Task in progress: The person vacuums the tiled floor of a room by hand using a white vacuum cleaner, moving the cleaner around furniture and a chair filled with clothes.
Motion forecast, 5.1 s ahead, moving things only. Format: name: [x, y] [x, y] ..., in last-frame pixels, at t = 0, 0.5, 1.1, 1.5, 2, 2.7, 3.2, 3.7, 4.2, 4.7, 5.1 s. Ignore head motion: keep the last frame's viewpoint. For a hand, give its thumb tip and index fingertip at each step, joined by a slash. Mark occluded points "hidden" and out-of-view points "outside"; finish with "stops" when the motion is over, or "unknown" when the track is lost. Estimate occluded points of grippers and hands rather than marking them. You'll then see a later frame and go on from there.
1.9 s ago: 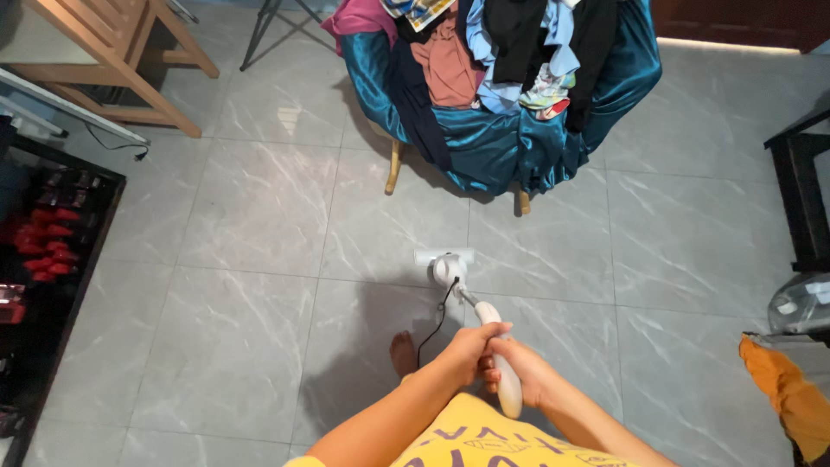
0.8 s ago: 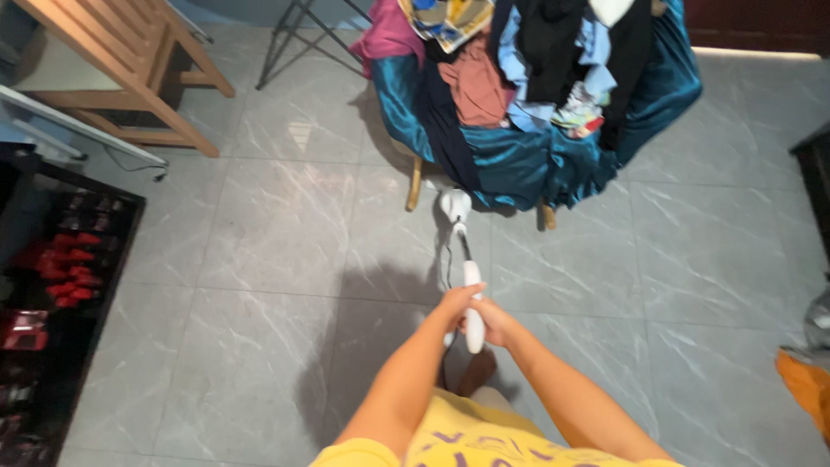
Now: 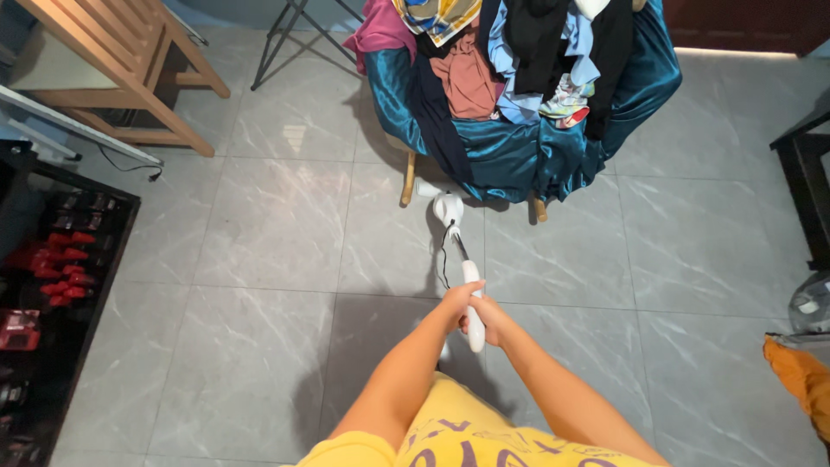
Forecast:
white corded stick vacuum cleaner: [449, 210] [459, 299] [437, 349] [389, 271] [359, 309] [326, 271] [337, 202] [328, 187] [313, 187] [311, 136] [279, 149]
left hand: [483, 282]/[485, 298] [529, 362]/[526, 387] [511, 392]/[499, 430] [446, 328]/[447, 346] [410, 354]/[383, 385] [357, 328]/[355, 349] [361, 273]/[359, 292] [367, 247]/[367, 267] [350, 229]/[333, 255] [325, 208]/[325, 226] [290, 197]/[287, 219]
right hand: [465, 299]/[462, 300] [514, 379]/[521, 401] [500, 433]/[509, 440] [424, 358]/[428, 367] [383, 386]/[387, 393] [330, 351]/[335, 363] [336, 288]/[338, 300] [341, 265]/[345, 272] [322, 251]/[328, 255] [306, 223]/[306, 227] [273, 210]/[279, 209]

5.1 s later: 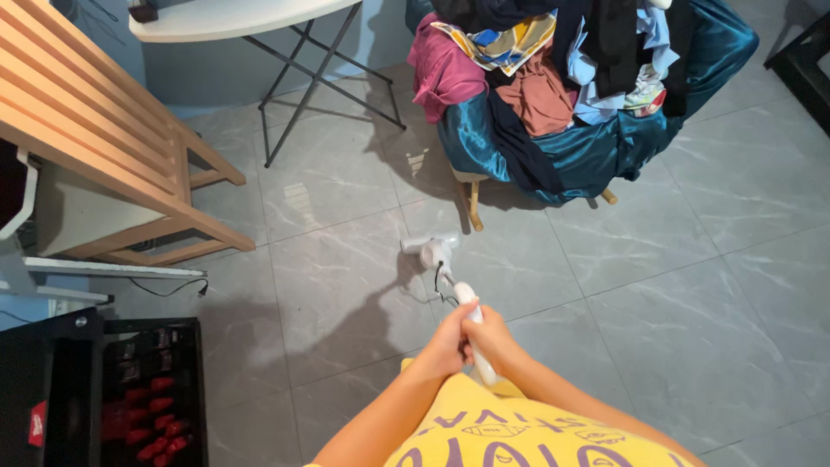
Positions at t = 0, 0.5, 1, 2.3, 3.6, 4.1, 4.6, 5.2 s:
white corded stick vacuum cleaner: [436, 256] [442, 220] [431, 169] [397, 151] [420, 264] [460, 332] [478, 399] [591, 365]
left hand: [471, 302]/[478, 325] [475, 263]/[478, 282] [458, 222]/[461, 240] [432, 198]/[433, 219] [445, 342]/[445, 347] [439, 414]/[438, 415] outside [588, 466]/outside
right hand: [464, 322]/[463, 318] [466, 283]/[463, 284] [446, 239]/[446, 238] [420, 217]/[422, 217] [428, 359]/[431, 349] [417, 405]/[421, 400] [415, 458]/[428, 453] [552, 459]/[547, 462]

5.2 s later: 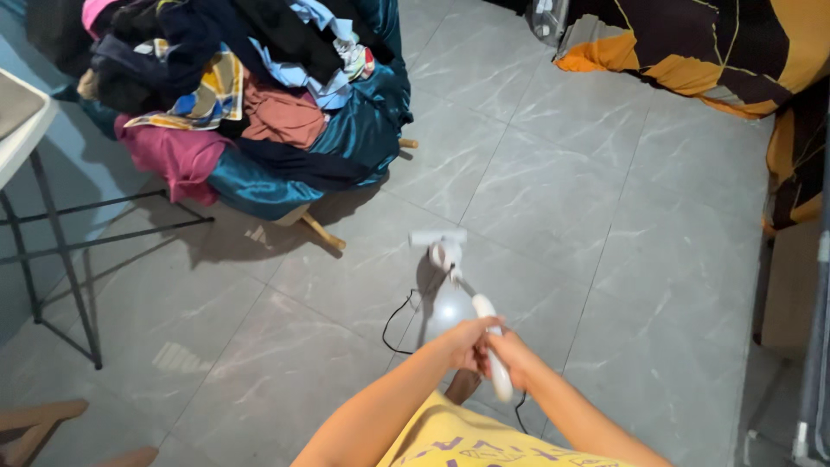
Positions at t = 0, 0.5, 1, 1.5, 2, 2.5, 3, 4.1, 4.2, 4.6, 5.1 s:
white corded stick vacuum cleaner: [446, 256] [448, 198] [458, 183] [447, 150] [424, 103] [425, 120] [405, 95] [357, 135] [348, 135] [348, 129] [423, 128]
left hand: [500, 319]/[488, 340] [495, 257]/[496, 274] [512, 216]/[515, 234] [508, 192]/[510, 204] [500, 145]/[502, 158] [520, 155]/[528, 169] [475, 119]/[482, 137] [434, 158]/[441, 167] [423, 157]/[430, 169] [421, 143]/[427, 157] [521, 128]/[523, 136]
right hand: [477, 339]/[478, 344] [481, 274]/[480, 275] [499, 233]/[498, 236] [495, 205]/[497, 210] [492, 162]/[490, 165] [524, 162]/[519, 165] [478, 133]/[475, 140] [441, 172]/[443, 174] [427, 170]/[430, 174] [426, 163]/[427, 170] [522, 147]/[516, 148]

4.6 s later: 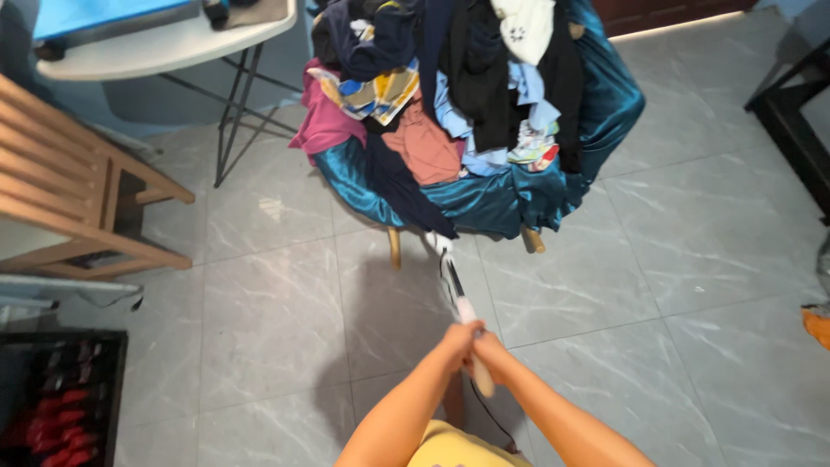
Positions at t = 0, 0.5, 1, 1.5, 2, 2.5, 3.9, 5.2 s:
white corded stick vacuum cleaner: [441, 245] [494, 314] [546, 397] [543, 420] [552, 429] [601, 444] [571, 452] [557, 460]
left hand: [484, 320]/[481, 332] [583, 423]/[581, 428] [538, 443]/[535, 404] [528, 415]/[528, 413] [504, 425]/[508, 426] [527, 426]/[523, 430] [521, 446]/outside [584, 397]/[579, 379]
right hand: [467, 342]/[466, 345] [555, 445]/[553, 434] outside [558, 438]/[542, 445] [533, 440]/[556, 405] [540, 427]/[544, 422] [573, 418]/[588, 407] [581, 437]/[593, 400]

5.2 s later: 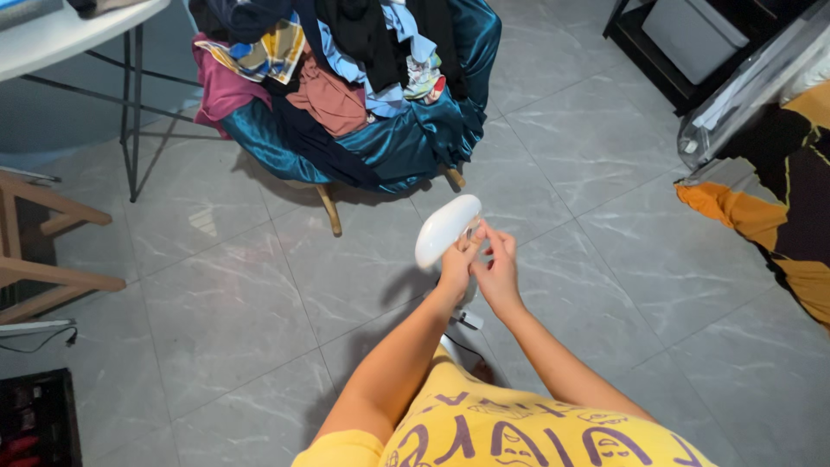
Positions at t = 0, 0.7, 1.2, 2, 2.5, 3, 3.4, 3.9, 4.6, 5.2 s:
white corded stick vacuum cleaner: [464, 291] [482, 257] [511, 238] [534, 225] [546, 215] [545, 255] [565, 210] [578, 226] [585, 211] [603, 205]
left hand: [477, 238]/[476, 230] [468, 259]/[489, 282] [523, 313]/[517, 316] [524, 291]/[525, 305] [554, 273]/[549, 293] [568, 310]/[566, 318] [591, 261]/[588, 268] [609, 264]/[609, 277] [625, 235]/[621, 253] [654, 233]/[654, 254]
right hand: [475, 260]/[477, 229] [511, 251]/[500, 265] [505, 270]/[499, 276] [526, 298]/[519, 305] [535, 282]/[526, 281] [552, 311]/[545, 310] [571, 272]/[565, 276] [592, 272]/[585, 277] [611, 250]/[606, 250] [634, 255]/[629, 255]

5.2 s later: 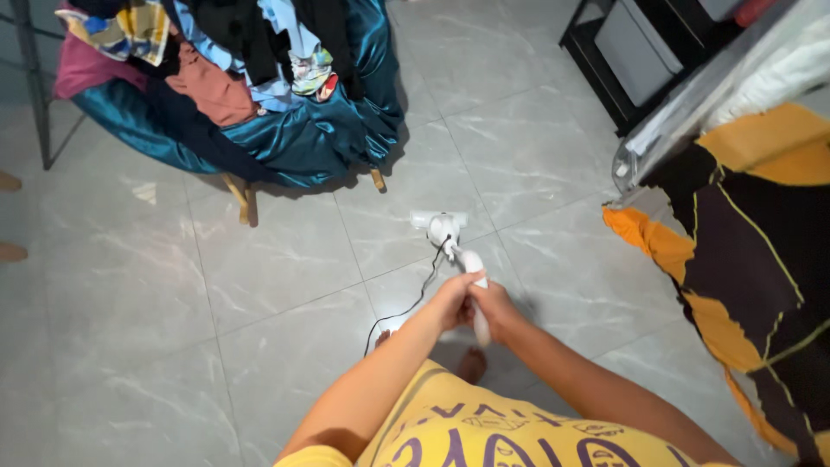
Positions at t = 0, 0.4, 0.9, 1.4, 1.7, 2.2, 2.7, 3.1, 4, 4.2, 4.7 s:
white corded stick vacuum cleaner: [444, 232] [450, 219] [447, 259] [479, 321] [499, 276] [536, 300] [572, 287] [593, 250] [607, 194] [618, 216] [660, 186]
left hand: [481, 268]/[479, 288] [487, 278]/[486, 287] [492, 320]/[493, 338] [542, 407]/[531, 418] [530, 351]/[522, 359] [590, 364]/[582, 364] [635, 361]/[625, 361] [637, 311]/[622, 310] [652, 263]/[637, 259] [674, 282]/[658, 284] [709, 251]/[696, 253]
right hand: [469, 287]/[466, 285] [478, 289]/[477, 297] [480, 337]/[481, 344] [508, 402]/[506, 403] [506, 351]/[508, 347] [554, 361]/[556, 352] [596, 362]/[595, 352] [592, 311]/[588, 308] [604, 273]/[602, 273] [622, 291]/[618, 288] [654, 253]/[652, 254]

